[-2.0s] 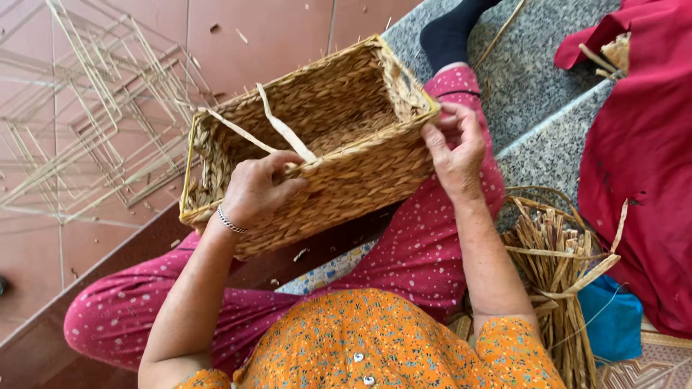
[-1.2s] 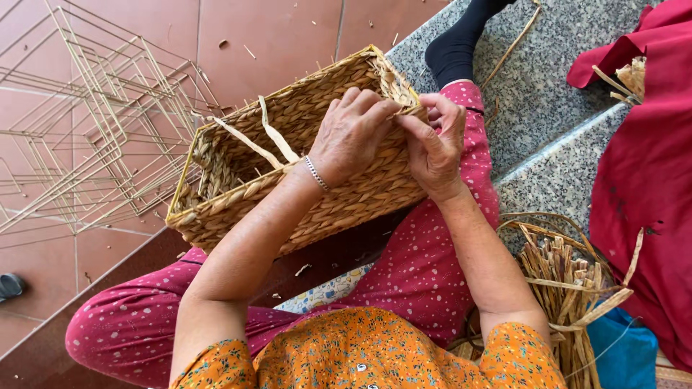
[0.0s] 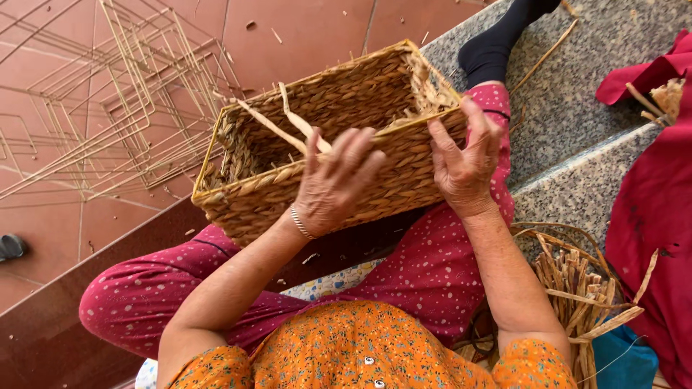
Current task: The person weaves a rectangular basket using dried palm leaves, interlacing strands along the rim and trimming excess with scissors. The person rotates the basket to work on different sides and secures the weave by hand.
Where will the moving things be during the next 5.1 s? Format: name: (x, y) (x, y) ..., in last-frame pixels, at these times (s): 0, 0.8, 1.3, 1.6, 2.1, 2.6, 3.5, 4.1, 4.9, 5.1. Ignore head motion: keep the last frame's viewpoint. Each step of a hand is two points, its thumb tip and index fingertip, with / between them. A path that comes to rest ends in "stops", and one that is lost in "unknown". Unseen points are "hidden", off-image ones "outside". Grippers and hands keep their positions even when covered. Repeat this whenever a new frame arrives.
left hand: (361, 168)/(379, 150) (346, 177)/(364, 141) (338, 169)/(348, 142) (336, 169)/(347, 140) (347, 178)/(351, 141) (318, 178)/(327, 151) (238, 196)/(216, 180) (258, 205)/(242, 180) (268, 208)/(263, 179) (247, 219)/(235, 196)
right hand: (439, 137)/(434, 119) (396, 153)/(380, 138) (401, 150)/(387, 134) (372, 160)/(357, 144) (372, 161)/(367, 152) (374, 162)/(368, 143) (320, 179)/(309, 161) (321, 173)/(306, 171) (322, 175)/(306, 169) (316, 183)/(307, 172)

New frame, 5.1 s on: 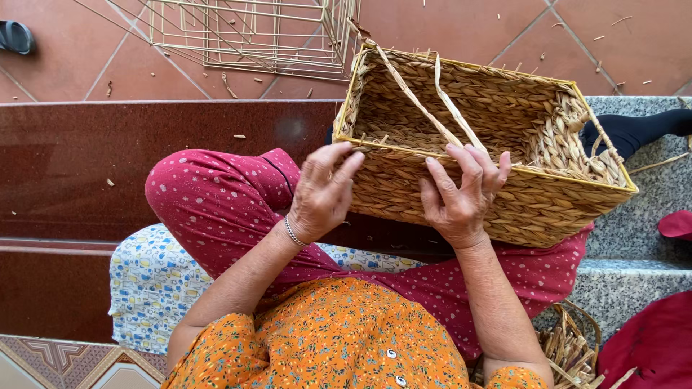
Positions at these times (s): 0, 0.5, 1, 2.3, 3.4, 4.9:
rectangular woven basket: (481, 149) (481, 143) (482, 145) (477, 144) (419, 119) (556, 218)
left hand: (345, 176)/(358, 151) (343, 165)/(369, 147) (355, 165)/(373, 139) (341, 138)/(334, 108) (421, 277)/(431, 212) (489, 323)/(529, 303)
right hand: (424, 176)/(427, 162) (423, 175)/(410, 159) (420, 172)/(414, 155) (563, 213)/(608, 212) (541, 199)/(519, 171) (461, 365)/(477, 364)

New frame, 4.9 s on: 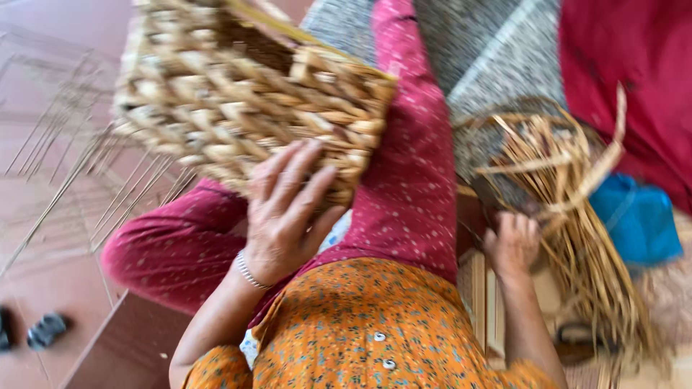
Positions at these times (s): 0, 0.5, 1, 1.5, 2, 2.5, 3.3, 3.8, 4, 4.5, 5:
rectangular woven basket: (254, 92) (250, 114) (233, 122) (214, 127) (217, 128) (218, 124) (221, 124) (222, 127) (220, 125) (217, 126) (211, 133)
large dark metal scissors: (584, 339) (474, 215) (51, 278) outside outside outside outside (10, 288) (214, 238) (70, 308) (59, 307)
left hand: (342, 208)/(329, 167) (262, 144)/(273, 129) (255, 105)/(255, 105) (246, 108)/(236, 103) (249, 105)/(241, 100) (252, 110)/(247, 105) (252, 106)/(247, 103) (218, 79)/(223, 75) (276, 135)/(282, 119) (287, 125)/(279, 125) (266, 108)/(260, 111)
right hand: (491, 233)/(499, 219) (487, 217)/(511, 176) (369, 175)/(351, 105) (343, 169)/(316, 112) (339, 170)/(308, 110) (326, 171)/(296, 105) (331, 173)/(301, 94) (362, 181)/(350, 106) (402, 190)/(400, 116) (377, 189)/(349, 124) (364, 189)/(342, 126)

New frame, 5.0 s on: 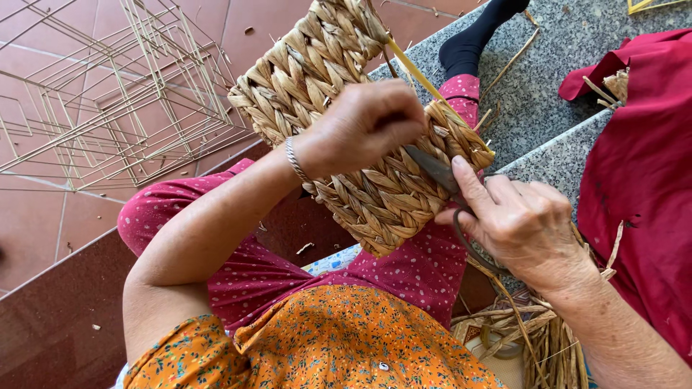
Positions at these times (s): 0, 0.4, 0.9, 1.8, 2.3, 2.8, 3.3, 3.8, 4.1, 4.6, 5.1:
large dark metal scissors: (458, 186) (525, 183) (496, 177) (479, 169) (472, 169) (469, 163) (532, 180) (510, 162) (495, 158) (424, 149) (406, 145)
left hand: (417, 126)/(411, 127) (434, 134)/(442, 126) (425, 129)/(416, 134) (423, 133)/(419, 134) (429, 121)/(421, 126) (422, 129)/(416, 133) (315, 90)/(320, 94) (288, 124)/(286, 125) (338, 104)/(331, 103) (326, 118)/(324, 110) (337, 129)/(336, 122)
right hand: (449, 220)/(459, 162) (495, 227)/(532, 164) (486, 213)/(500, 155) (469, 210)/(476, 142) (475, 197)/(478, 140) (459, 196)/(467, 131) (497, 213)/(527, 137) (485, 189)/(503, 139) (474, 193)/(494, 134) (418, 181)/(413, 123) (404, 180)/(400, 122)

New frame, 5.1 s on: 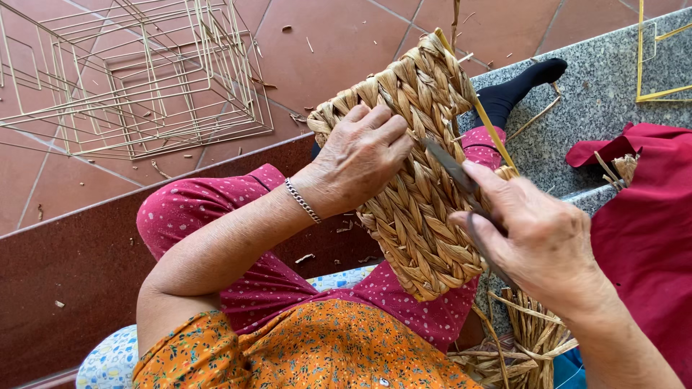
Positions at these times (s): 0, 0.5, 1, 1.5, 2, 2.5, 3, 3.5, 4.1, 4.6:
rectangular woven basket: (413, 164) (416, 170) (414, 175) (417, 175) (415, 176) (417, 179) (427, 167) (438, 160) (437, 163) (439, 166)
large dark metal scissors: (470, 191) (462, 210) (459, 207) (454, 203) (454, 197) (455, 194) (596, 262) (555, 269) (527, 280) (505, 276)
left hand: (395, 152)/(396, 146) (392, 156)/(397, 145) (396, 162)/(400, 151) (395, 166)/(400, 158) (396, 162)/(398, 152) (401, 161)/(397, 155) (275, 92)/(273, 78) (366, 165)/(349, 91) (364, 171)/(363, 105) (351, 170)/(357, 107)
right hand: (459, 223)/(470, 168) (475, 203)/(441, 208) (463, 194)/(475, 239) (443, 202)/(449, 217) (452, 190)/(466, 223) (445, 183)/(454, 221) (585, 278)/(578, 240) (553, 273)/(545, 254) (522, 286)/(516, 256) (488, 283)/(509, 271)

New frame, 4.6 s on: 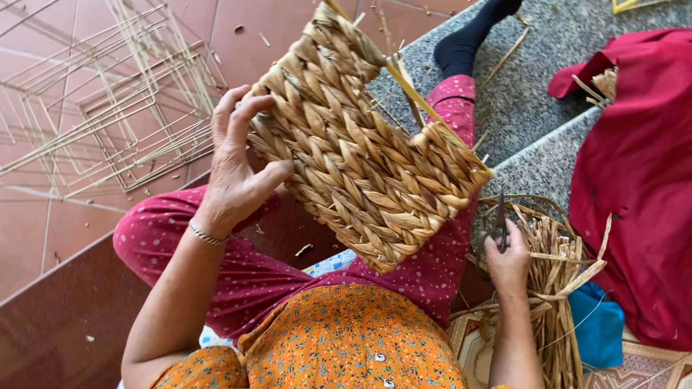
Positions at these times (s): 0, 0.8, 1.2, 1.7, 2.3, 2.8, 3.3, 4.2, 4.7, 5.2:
rectangular woven basket: (365, 138) (372, 134) (368, 140) (367, 139) (371, 152) (359, 156) (359, 166) (368, 173) (416, 162) (405, 153)
large dark metal scissors: (502, 227) (517, 206) (518, 210) (510, 220) hidden hidden hidden hidden hidden hidden
left hand: (287, 167)/(270, 103) (442, 188)/(475, 147) (437, 190)/(476, 152) (434, 167)/(482, 141) (434, 182)/(472, 153) (435, 205)/(462, 173) (414, 180)/(441, 165) (308, 140)/(282, 65) (337, 220)/(322, 195) (304, 194)/(297, 168)
right hand: (486, 238)/(504, 221) (516, 226)/(500, 171) (492, 216)/(491, 162) (490, 219)/(503, 202) (490, 247)/(508, 231) (456, 204)/(469, 183) (455, 213)/(467, 188) (444, 210)/(459, 175) (503, 144)/(513, 97) (358, 200)/(368, 178)

